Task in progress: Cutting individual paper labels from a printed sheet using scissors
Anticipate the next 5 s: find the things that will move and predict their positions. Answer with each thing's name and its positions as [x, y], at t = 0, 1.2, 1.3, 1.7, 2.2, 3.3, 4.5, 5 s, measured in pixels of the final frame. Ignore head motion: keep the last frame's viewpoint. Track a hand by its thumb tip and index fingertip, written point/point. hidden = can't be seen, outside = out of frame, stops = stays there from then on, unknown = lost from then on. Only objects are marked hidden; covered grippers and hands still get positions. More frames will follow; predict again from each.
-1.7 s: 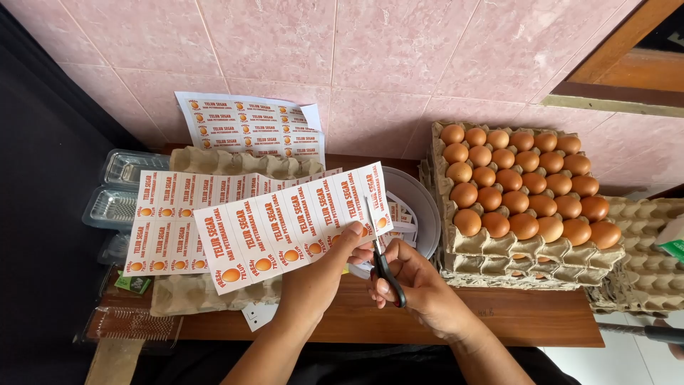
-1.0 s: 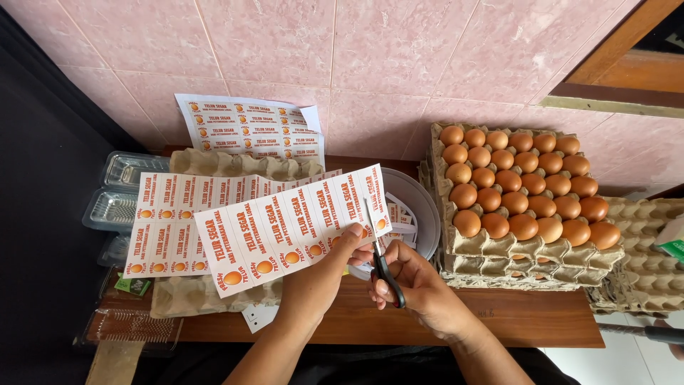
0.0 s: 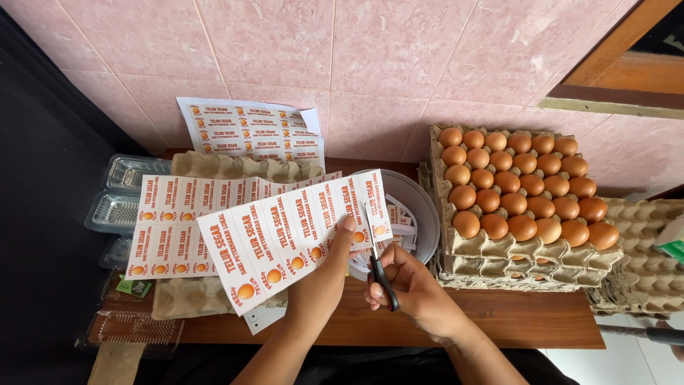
printed egg label strip: [299, 237] [310, 239] [312, 239] [312, 243] stops
left hand: [351, 223]/[339, 202] [361, 225]/[344, 200] [363, 225]/[350, 201] [366, 229]/[352, 206] [364, 228]/[357, 212] [364, 228]/[351, 206] [365, 229]/[349, 202] [367, 230]/[347, 200]
right hand: [372, 290]/[383, 275] [375, 279]/[374, 259] [376, 279]/[374, 258] [380, 280]/[372, 258] [380, 280]/[374, 260] stops

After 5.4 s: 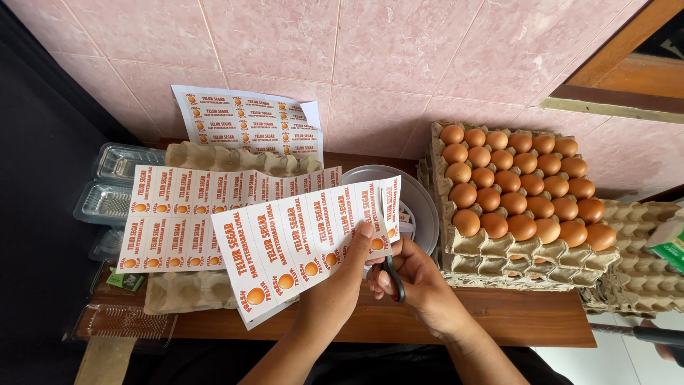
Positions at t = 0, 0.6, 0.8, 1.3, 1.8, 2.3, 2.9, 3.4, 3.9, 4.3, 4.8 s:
left hand: [368, 226]/[350, 196] [369, 226]/[363, 209] [370, 226]/[360, 206] [375, 230]/[361, 204] [377, 230]/[378, 248] [379, 230]/[377, 228] [379, 231]/[372, 217] [375, 230]/[375, 224] [376, 230]/[375, 231] [377, 232]/[370, 219] [378, 232]/[376, 229]
right hand: [379, 278]/[381, 264] [380, 277]/[379, 261] [380, 277]/[377, 260] [382, 278]/[381, 251] [383, 275]/[379, 234] stops

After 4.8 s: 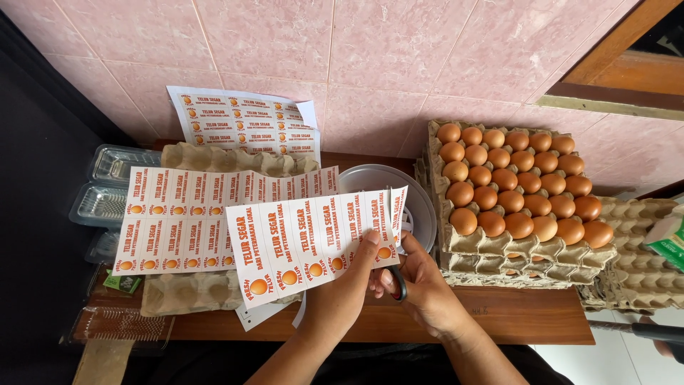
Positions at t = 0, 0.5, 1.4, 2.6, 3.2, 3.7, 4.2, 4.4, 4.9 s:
printed egg label strip: [315, 241] [316, 240] [316, 242] [326, 237] stops
black-handled scissors: [393, 265] [394, 265] [395, 264] [402, 256] [399, 249] [399, 248] [398, 249] stops
left hand: [374, 233]/[372, 230] [372, 232]/[365, 220] [370, 235]/[360, 219] [379, 237]/[364, 210] [375, 237]/[369, 224] [377, 238]/[369, 218] [377, 239]/[367, 223] [376, 240]/[372, 237] [373, 240]/[377, 258]
right hand: [381, 277]/[372, 236] [381, 278]/[373, 238] [383, 277]/[377, 239] [381, 279]/[387, 229] [381, 276]/[384, 225] [384, 277]/[384, 224] [382, 278]/[381, 234] [381, 278]/[378, 252] [380, 273]/[375, 262]

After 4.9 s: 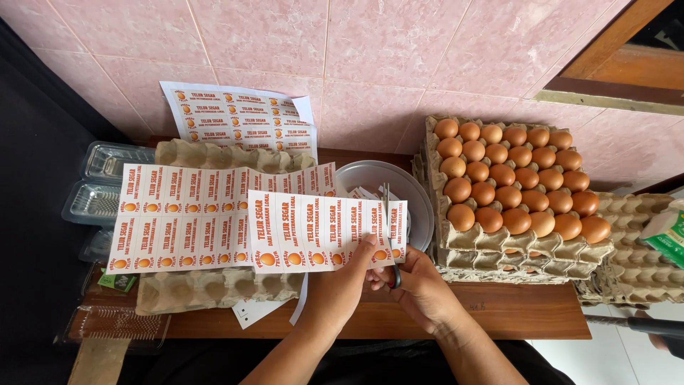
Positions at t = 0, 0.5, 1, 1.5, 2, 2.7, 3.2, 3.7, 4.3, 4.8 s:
printed egg label strip: [327, 232] [298, 224] [284, 229] [310, 244] [328, 229] [286, 191] [269, 196] [305, 206] [310, 211] [310, 211]
black-handled scissors: [391, 245] [393, 233] [391, 231] [405, 230] [425, 217] [371, 248] [355, 263] [368, 251] [374, 252] [374, 251]
left hand: [371, 236]/[374, 255] [354, 223]/[339, 205] [341, 223]/[326, 199] [370, 245]/[375, 242] [363, 245]/[366, 236] [333, 205]/[326, 194] [322, 206]/[321, 197] [355, 224]/[342, 201] [362, 228]/[353, 206] [361, 229]/[355, 212]
right hand: [378, 269]/[373, 259] [384, 253]/[380, 247] [377, 254]/[368, 238] [380, 258]/[388, 244] [399, 242]/[409, 224] [358, 273]/[365, 257] [352, 290]/[354, 264] [362, 276]/[366, 252] stops

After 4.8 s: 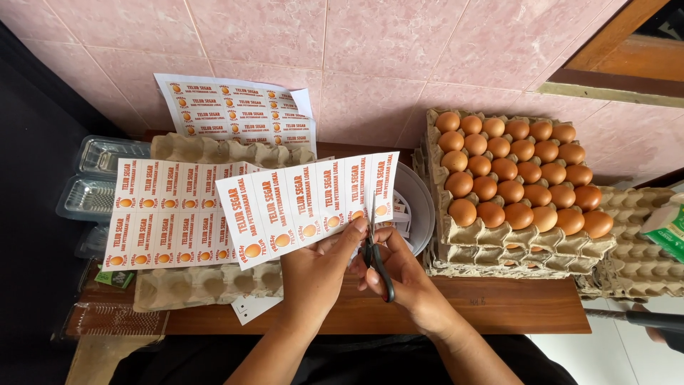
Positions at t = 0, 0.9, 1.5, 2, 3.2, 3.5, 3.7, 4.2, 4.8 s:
right hand: [367, 273]/[369, 248] [368, 281]/[371, 257] [367, 278]/[370, 258] [367, 281]/[370, 260] [367, 282]/[372, 264] stops

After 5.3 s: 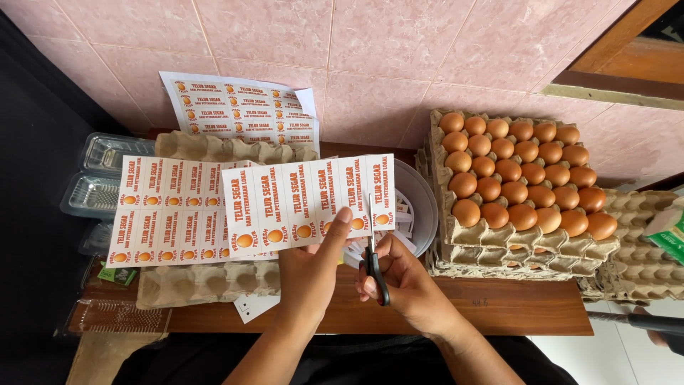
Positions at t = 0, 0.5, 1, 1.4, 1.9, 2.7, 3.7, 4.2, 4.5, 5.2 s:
printed egg label strip: [309, 204] [317, 214] [328, 218] stops
black-handled scissors: [372, 253] [376, 249] [385, 247] stops
left hand: [346, 215]/[336, 196] [356, 224]/[347, 209] [364, 229]/[365, 238] [364, 228]/[372, 236] [364, 229]/[367, 235] [363, 226]/[365, 230] stops
right hand: [364, 283]/[377, 266] [370, 275]/[371, 255] [379, 273]/[360, 257] [382, 274]/[363, 262] [378, 273]/[365, 270] stops

